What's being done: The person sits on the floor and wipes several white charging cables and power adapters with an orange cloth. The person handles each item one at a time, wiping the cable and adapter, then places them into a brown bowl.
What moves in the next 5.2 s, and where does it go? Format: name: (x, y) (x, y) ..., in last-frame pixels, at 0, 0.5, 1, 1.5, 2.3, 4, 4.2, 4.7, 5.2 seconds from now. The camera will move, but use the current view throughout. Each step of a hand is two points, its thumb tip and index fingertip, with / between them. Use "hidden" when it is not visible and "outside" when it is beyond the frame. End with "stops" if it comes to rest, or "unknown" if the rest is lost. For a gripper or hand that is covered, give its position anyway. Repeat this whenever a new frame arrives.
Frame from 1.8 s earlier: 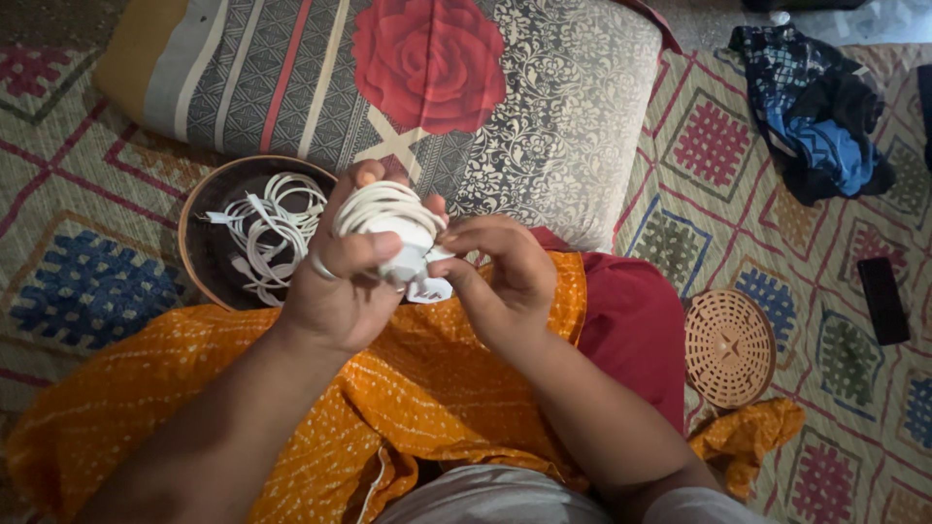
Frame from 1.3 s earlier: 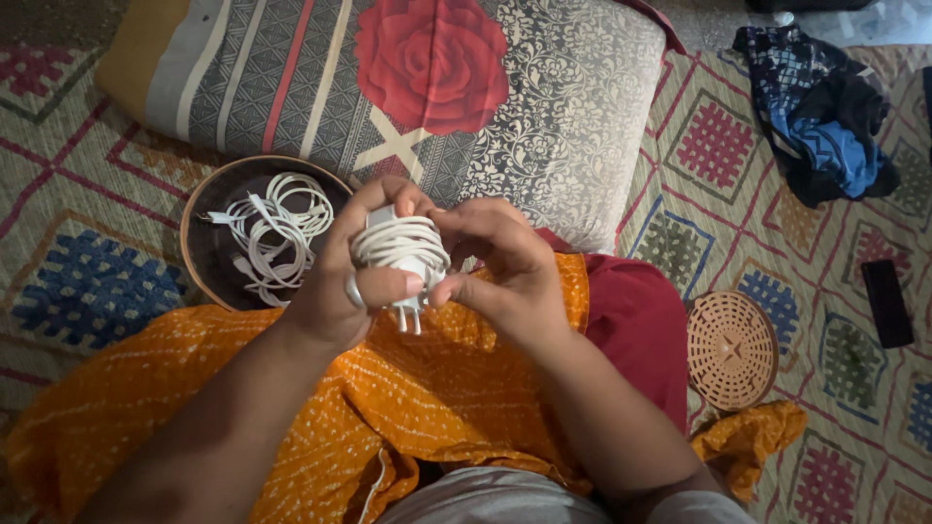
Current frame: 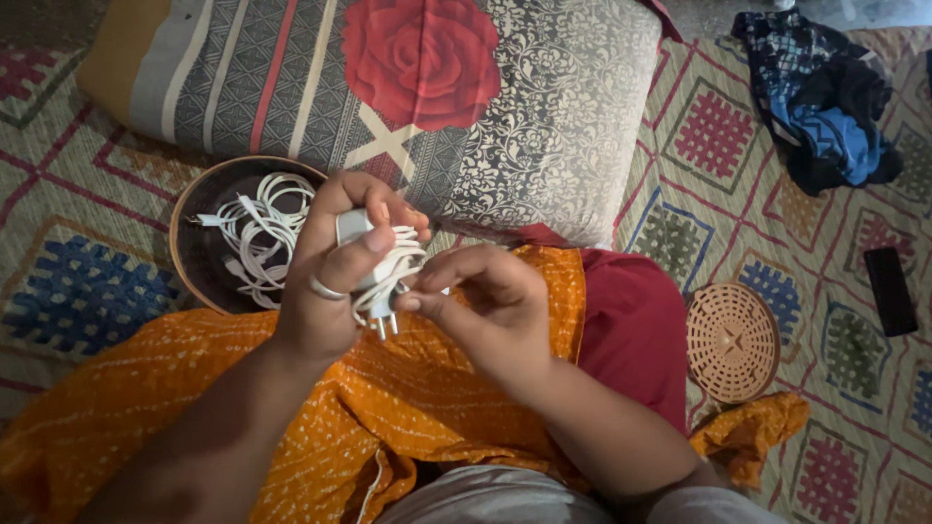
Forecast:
white charger with wrapped cable: (380, 262) (392, 274) (379, 270) (386, 235) hidden (322, 256) stops
large square white power adapter: hidden hidden hidden hidden (362, 291) (377, 205) (385, 179) (390, 202) (395, 229)
small orange cloth: (750, 432) (750, 432) (750, 432) (750, 432) (750, 432) (444, 167) (319, 182) (407, 196) (420, 227)
left hand: (389, 241)/(383, 212) (398, 237)/(392, 220) (346, 210)/(368, 203) (405, 246)/(383, 182) (335, 256)/(315, 193) (373, 198)/(382, 174) (271, 183)/(349, 162) (384, 211)/(390, 199) (387, 215)/(374, 202)
right hand: (420, 298)/(435, 285) (418, 284)/(443, 266) (396, 301)/(418, 263) (447, 251)/(456, 189) (436, 204)/(447, 200) (458, 247)/(461, 209) (352, 252)/(337, 203) (401, 213)/(416, 188) (443, 196)/(397, 196)

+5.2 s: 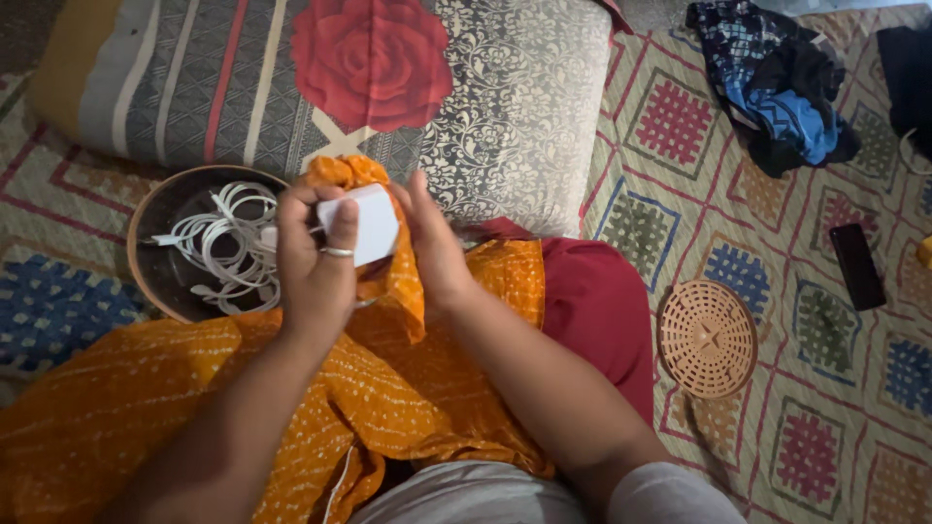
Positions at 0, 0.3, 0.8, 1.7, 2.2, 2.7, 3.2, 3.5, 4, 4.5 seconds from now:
large square white power adapter: (363, 224) (364, 226) (357, 229) (368, 247) (379, 264) (380, 259) (358, 241) (229, 230) (226, 224) (204, 232)
small orange cloth: (382, 218) (386, 278) (402, 272) (376, 242) (365, 200) (413, 304) (465, 197) (504, 180) (496, 175) (495, 167)
left hand: (348, 208)/(337, 199) (327, 210)/(332, 203) (300, 202)/(337, 200) (355, 236)/(368, 226) (367, 243)/(371, 221) (415, 271)/(386, 211) (402, 277)/(354, 200) (267, 257)/(225, 196) (235, 254)/(183, 177) (379, 294)/(380, 291)
right hand: (404, 190)/(362, 194) (356, 238)/(348, 220) (409, 227)/(401, 243) (379, 258)/(395, 239) (410, 209)/(367, 229) (414, 210)/(383, 249) (436, 171)/(441, 220) (505, 136)/(497, 162) (502, 136)/(486, 169) (524, 142)/(506, 129)

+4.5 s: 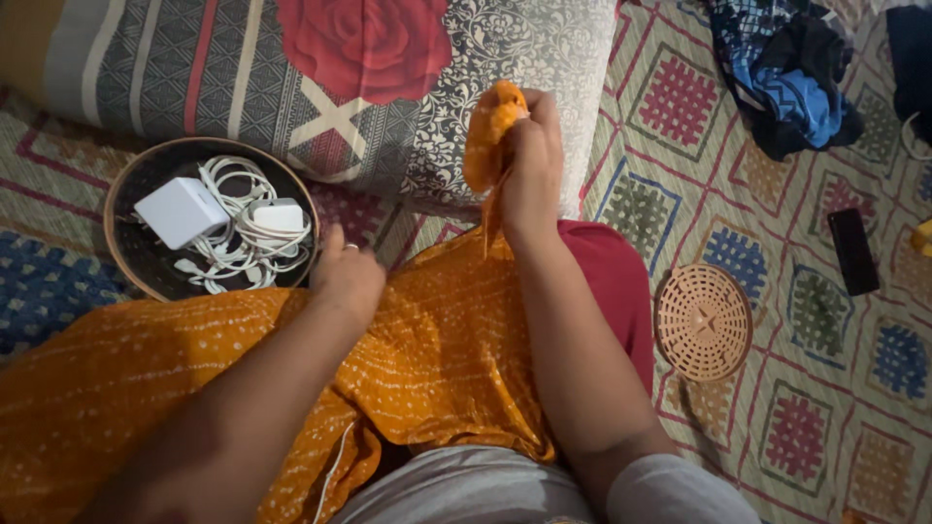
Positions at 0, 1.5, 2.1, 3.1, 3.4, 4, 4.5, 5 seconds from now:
slim white power adapter: hidden (350, 211) (362, 232) (366, 232) (358, 219) (122, 182) (178, 201) (307, 209)
small orange cloth: (492, 143) (345, 158) (363, 191) (367, 189) (405, 325) (442, 345) stops
tan perforated round lid: (703, 322) (703, 322) (703, 322) (703, 322) (703, 322) (703, 322) (699, 303) (710, 286)
brown bowl: (213, 223) (213, 223) (213, 223) (213, 223) (213, 223) (213, 223) (213, 223) (293, 228)
left hand: (366, 275)/(367, 272) (328, 176)/(341, 172) (309, 181)/(328, 176) (360, 207)/(341, 172) (375, 194)/(332, 182) (174, 154)/(109, 143) (207, 207)/(144, 149) (318, 232)/(305, 146)
right hand: (521, 118)/(502, 104) (380, 189)/(350, 185) (353, 217)/(335, 199) (375, 204)/(337, 210) (374, 203)/(366, 219) (692, 240)/(721, 227) (657, 322)/(691, 315) (679, 296)/(685, 299)

